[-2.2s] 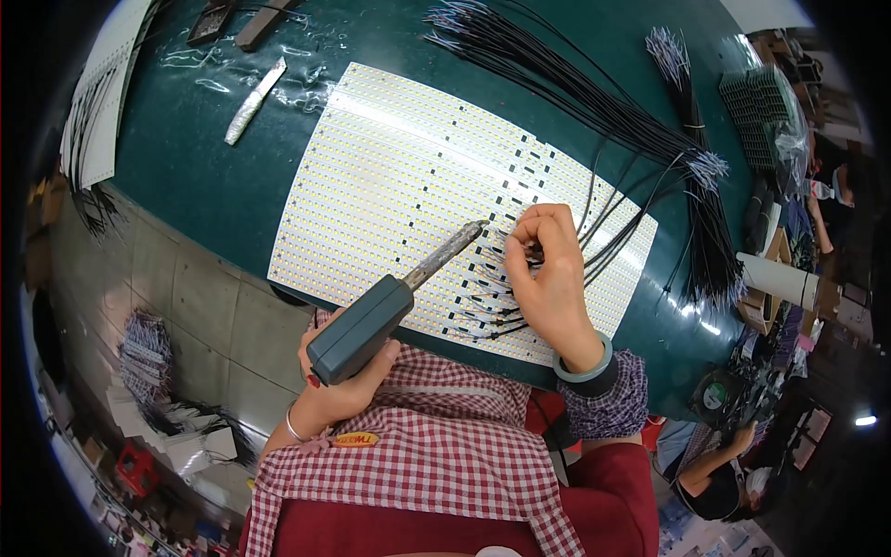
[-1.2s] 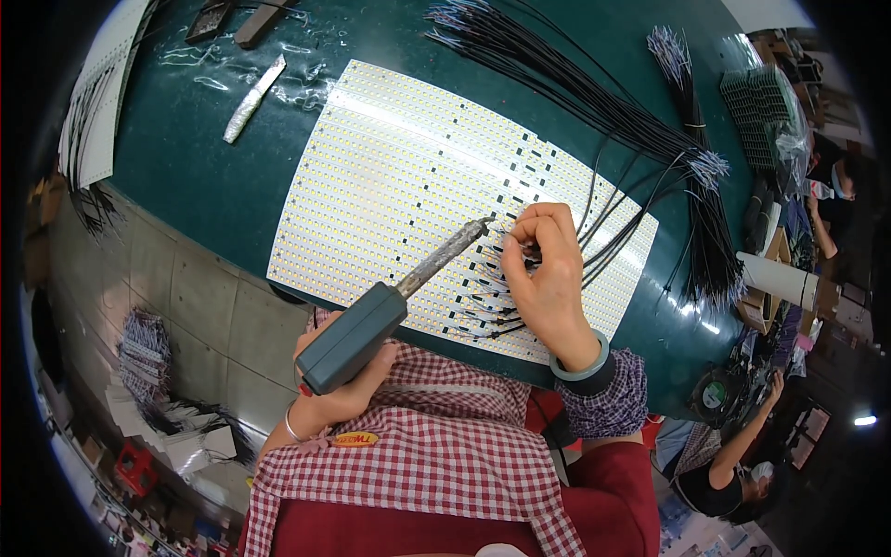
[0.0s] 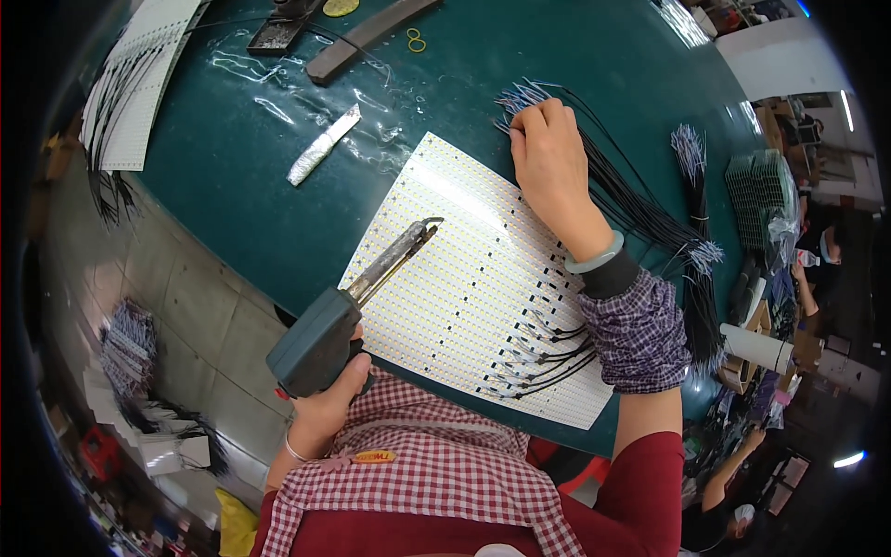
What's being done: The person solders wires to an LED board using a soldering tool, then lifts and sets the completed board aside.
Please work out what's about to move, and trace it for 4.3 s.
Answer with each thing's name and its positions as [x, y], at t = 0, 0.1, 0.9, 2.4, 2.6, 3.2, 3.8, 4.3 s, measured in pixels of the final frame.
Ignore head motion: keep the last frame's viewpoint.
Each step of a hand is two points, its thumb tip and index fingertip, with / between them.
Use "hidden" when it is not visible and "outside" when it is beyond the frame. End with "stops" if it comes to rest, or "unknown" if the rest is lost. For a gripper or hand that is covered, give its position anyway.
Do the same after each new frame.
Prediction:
dark green soldering gun: [331, 326] [334, 327] [388, 346] [421, 360] stops
black lead wire: [601, 206] [600, 204] [634, 275] [630, 279] stops
left hand: [364, 362]/[344, 319] [367, 364]/[347, 321] [405, 382]/[401, 347] [434, 388]/[431, 368] [435, 388]/[431, 367] stops
right hand: [516, 133]/[520, 125] [516, 132]/[519, 123] [553, 296]/[557, 296] [546, 308]/[554, 307] [548, 307]/[554, 305] [545, 308]/[552, 302] [550, 303]/[558, 293] [546, 300]/[555, 293]

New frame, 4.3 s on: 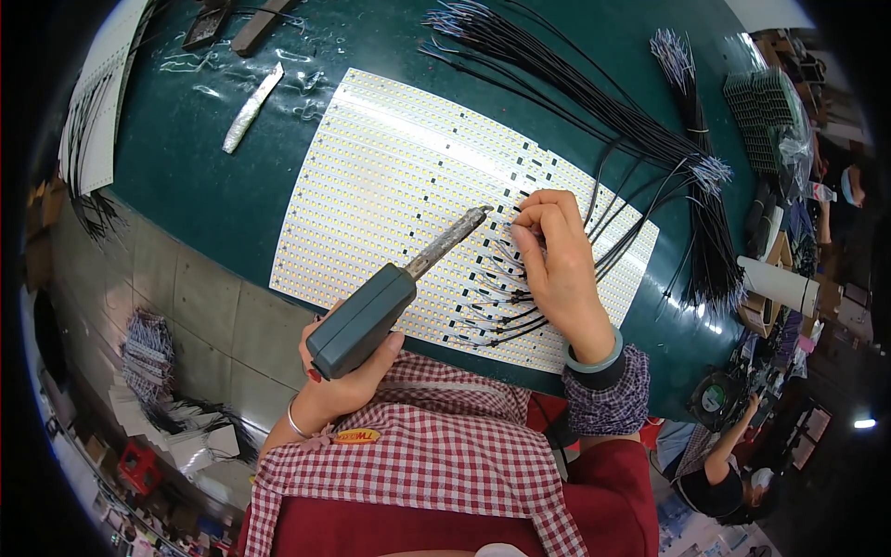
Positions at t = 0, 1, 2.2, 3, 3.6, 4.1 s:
dark green soldering gun: [376, 308] [395, 309] [281, 283] [363, 284] [401, 287] [406, 289]
black lead wire: [613, 199] [613, 199] hidden [624, 185] stops
black lead wire: [533, 100] [533, 100] [568, 122] [606, 164] stops
left hand: [395, 336]/[386, 313] [403, 342]/[398, 322] [320, 320]/[299, 278] [388, 326]/[382, 288] [420, 329]/[411, 312] [423, 332]/[413, 311]
right hand: [517, 230]/[526, 221] [511, 234]/[521, 226] [446, 58]/[452, 46] [528, 215]/[537, 211] stops

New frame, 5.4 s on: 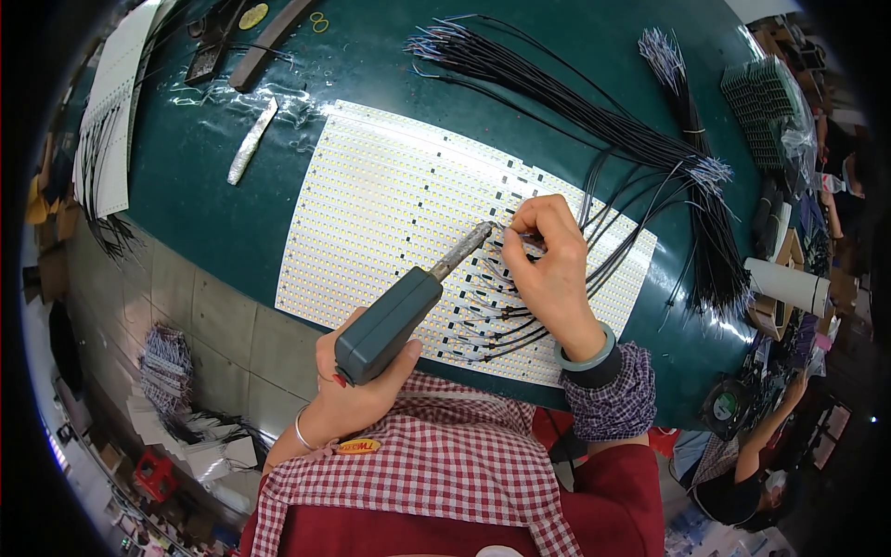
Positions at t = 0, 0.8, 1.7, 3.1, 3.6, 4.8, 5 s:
dark green soldering gun: [401, 309] [44, 358] [392, 312] [239, 257] [241, 256] [380, 281] [385, 283]
black lead wire: [526, 111] [526, 111] [526, 111] [526, 111] [548, 129] [628, 195] [627, 196]
left hand: [413, 347]/[404, 328] [191, 388]/[158, 354] [407, 347]/[400, 330] [281, 318]/[276, 262] [282, 306]/[260, 251] [403, 333]/[393, 293] [406, 330]/[396, 293]

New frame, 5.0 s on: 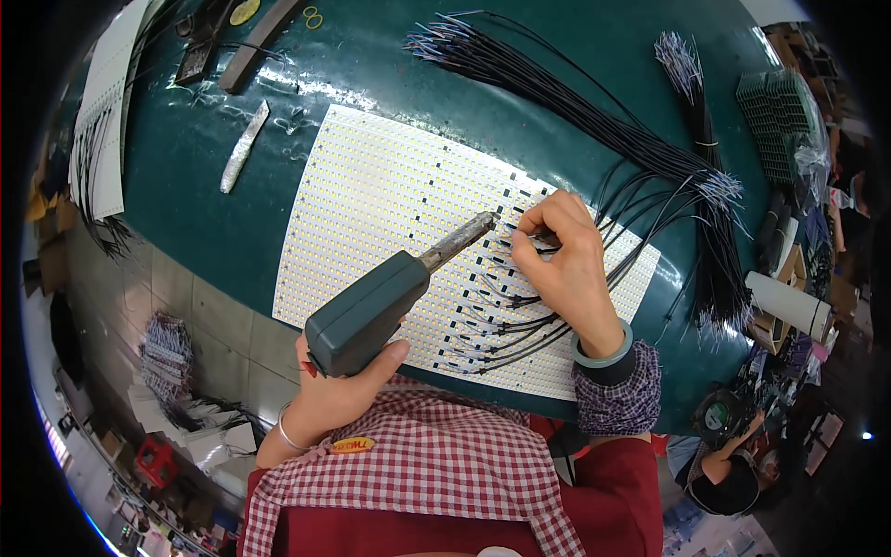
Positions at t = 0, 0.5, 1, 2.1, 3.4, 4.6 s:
dark green soldering gun: [381, 298] [395, 304] [401, 306] [396, 306] [287, 272] [311, 267]
left hand: [402, 345]/[393, 309] [409, 349]/[397, 330] [411, 348]/[401, 328] [410, 349]/[398, 329] [327, 323]/[309, 277] [357, 326]/[336, 272]
right hand: [523, 236]/[533, 232] [522, 236]/[533, 232] [522, 237]/[533, 234] [523, 236]/[531, 233] [462, 78]/[468, 71] [785, 227]/[801, 211]

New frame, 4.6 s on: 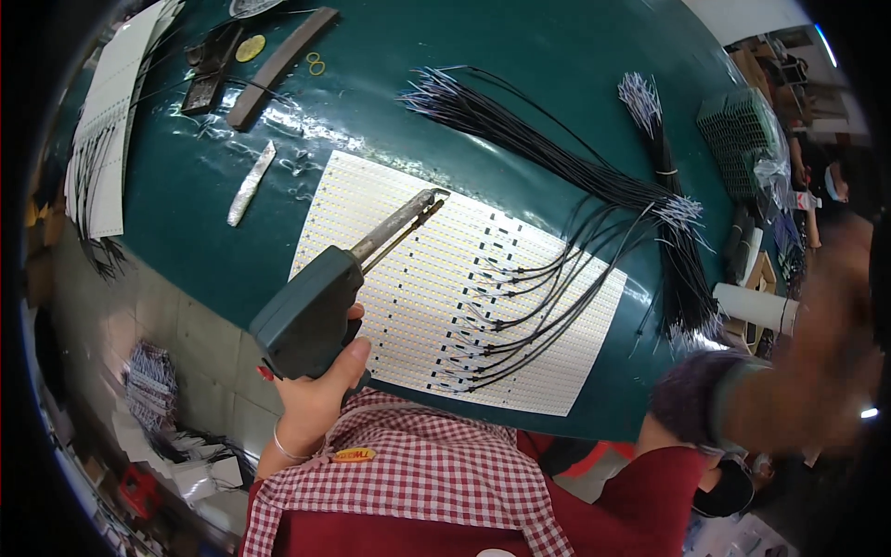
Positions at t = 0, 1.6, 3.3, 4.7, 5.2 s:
dark green soldering gun: [320, 297] [402, 313] [399, 317] [346, 306] [299, 301]
left hand: [362, 349]/[342, 301] [417, 351]/[409, 340] [411, 356]/[404, 339] [372, 356]/[357, 309] [329, 340]/[309, 303]
right hand: [717, 238]/[728, 224] [508, 258]/[516, 255] [505, 255]/[513, 252] [509, 254]/[515, 249] [451, 86]/[456, 82]

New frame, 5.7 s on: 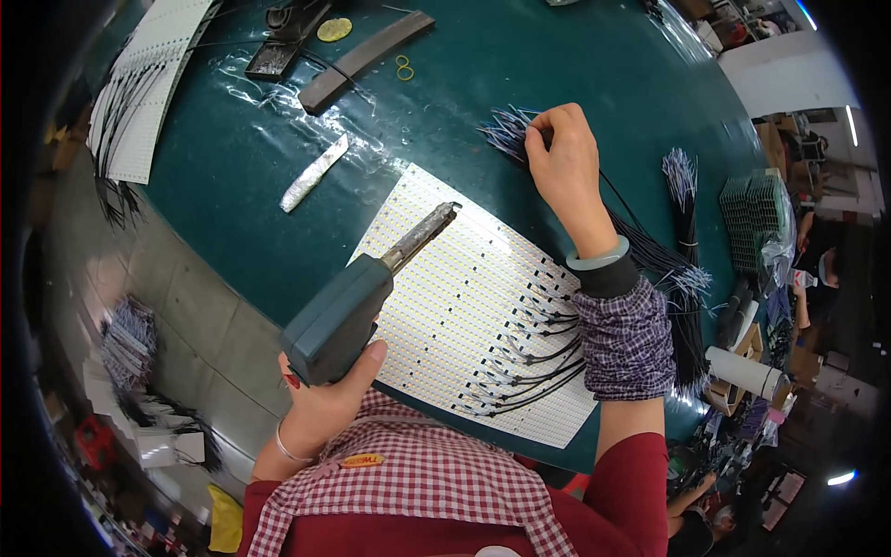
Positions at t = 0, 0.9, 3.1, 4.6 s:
dark green soldering gun: [351, 302] [368, 303] [449, 319] [450, 316]
black lead wire: [620, 223] [626, 151] [633, 292] [630, 288]
left hand: [376, 350]/[359, 307] [401, 350]/[383, 309] [459, 361]/[448, 348] [461, 360]/[449, 345]
right hand: [534, 125]/[541, 125] [627, 162]/[634, 159] [550, 286]/[558, 282] [550, 277]/[560, 271]

